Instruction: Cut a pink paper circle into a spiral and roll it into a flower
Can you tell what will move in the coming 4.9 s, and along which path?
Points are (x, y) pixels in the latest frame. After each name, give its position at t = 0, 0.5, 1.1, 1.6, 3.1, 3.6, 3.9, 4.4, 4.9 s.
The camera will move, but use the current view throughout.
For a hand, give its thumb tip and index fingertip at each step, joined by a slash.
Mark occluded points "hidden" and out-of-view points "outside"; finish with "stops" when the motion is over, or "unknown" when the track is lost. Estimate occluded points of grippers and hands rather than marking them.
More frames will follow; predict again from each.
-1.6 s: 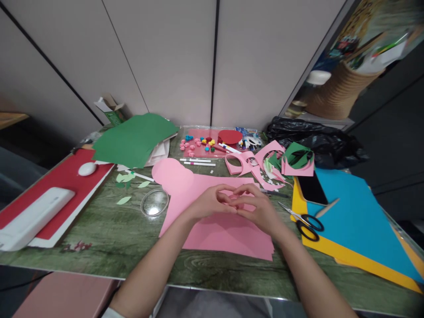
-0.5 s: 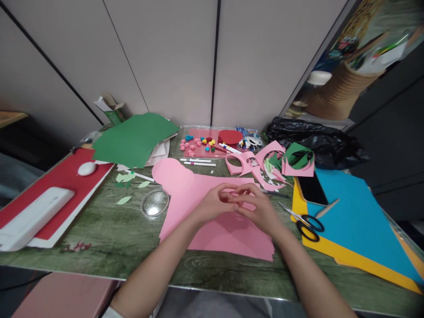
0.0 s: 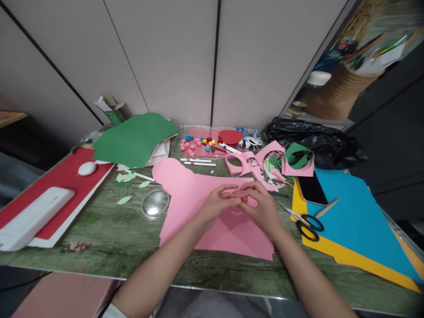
right hand: (238, 199)/(236, 198) (235, 202)/(234, 198) (235, 205)/(232, 203) (237, 204)/(242, 205) (237, 204)/(236, 200) (237, 202)/(233, 200) (237, 202)/(239, 202) (237, 202)/(240, 202) (236, 204)/(230, 200)

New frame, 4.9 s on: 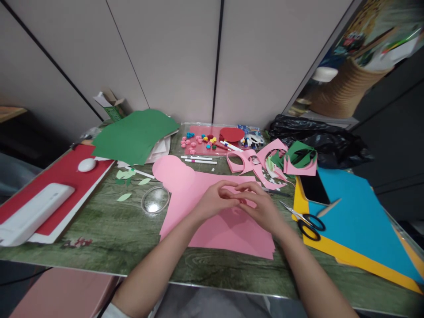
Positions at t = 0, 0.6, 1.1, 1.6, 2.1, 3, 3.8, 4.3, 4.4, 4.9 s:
pink paper spiral flower: (238, 196) (248, 199) (242, 196) (237, 194) (245, 196) (241, 195) (240, 196) (244, 198) (242, 198) (238, 197)
right hand: (237, 202)/(231, 199) (239, 198)/(242, 199) (239, 197)/(234, 191) (237, 201)/(232, 195) (237, 197)/(238, 195) (237, 196)/(236, 194) (237, 197)/(233, 194) (237, 197)/(238, 196) (237, 198)/(236, 194) (236, 198)/(230, 194)

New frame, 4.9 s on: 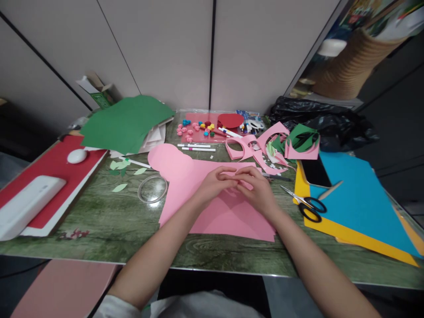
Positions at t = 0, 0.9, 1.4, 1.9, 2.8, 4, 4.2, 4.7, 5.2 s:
right hand: (236, 183)/(230, 179) (236, 183)/(235, 178) (237, 180)/(233, 177) (237, 182)/(238, 179) (237, 183)/(236, 181) (239, 180)/(239, 178) (239, 179)/(239, 178) (239, 179)/(240, 183) (240, 175)/(241, 179)

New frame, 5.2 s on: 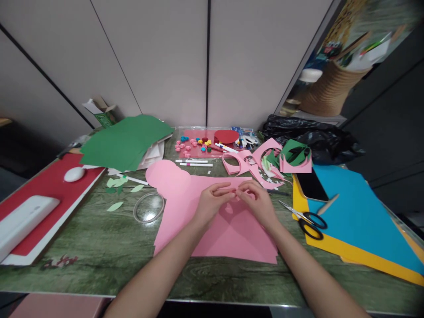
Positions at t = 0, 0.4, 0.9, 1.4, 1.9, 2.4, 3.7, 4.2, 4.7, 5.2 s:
pink paper spiral flower: (234, 197) (234, 203) (234, 197) (232, 202) (234, 196) (235, 196) (234, 194) (237, 191) (236, 193) (238, 189)
left hand: (236, 194)/(231, 184) (238, 202)/(234, 189) (236, 195)/(231, 185) (236, 203)/(233, 189) (235, 195)/(230, 185) (236, 197)/(231, 186) (235, 196)/(235, 183) (237, 195)/(230, 179) (234, 192)/(229, 181) (238, 195)/(234, 183)
right hand: (238, 191)/(238, 195) (236, 199)/(236, 204) (238, 192)/(237, 195) (234, 201)/(234, 203) (237, 193)/(236, 195) (235, 196)/(235, 197) (238, 196)/(236, 192) (241, 193)/(239, 188) stops

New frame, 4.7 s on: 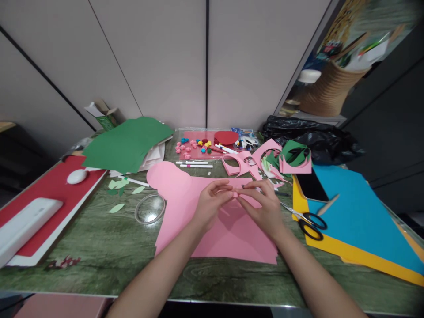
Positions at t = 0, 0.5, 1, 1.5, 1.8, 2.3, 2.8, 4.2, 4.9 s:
left hand: (233, 193)/(228, 183) (237, 196)/(234, 184) (238, 197)/(232, 182) (236, 195)/(234, 184) (231, 193)/(229, 187) (237, 197)/(239, 194) (238, 196)/(234, 191) (235, 195)/(235, 189) (231, 190)/(227, 187)

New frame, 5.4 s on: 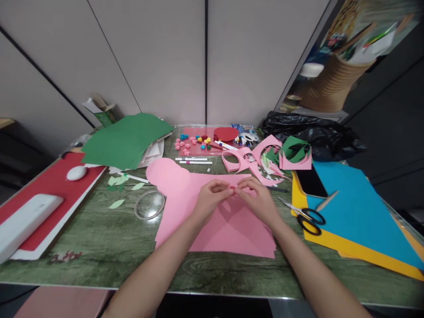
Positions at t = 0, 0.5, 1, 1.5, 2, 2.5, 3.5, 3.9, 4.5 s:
left hand: (234, 190)/(229, 185) (233, 189)/(229, 182) (239, 194)/(234, 186) (238, 200)/(237, 186) (235, 196)/(234, 183) (234, 195)/(229, 179) (236, 194)/(231, 174) (232, 198)/(235, 178) (236, 192)/(226, 173)
right hand: (237, 189)/(237, 192) (238, 190)/(245, 190) (238, 192)/(244, 188) (240, 195)/(245, 186) (241, 193)/(236, 188) (237, 192)/(234, 192) (238, 191)/(237, 188) (238, 196)/(235, 192) (240, 194)/(238, 191)

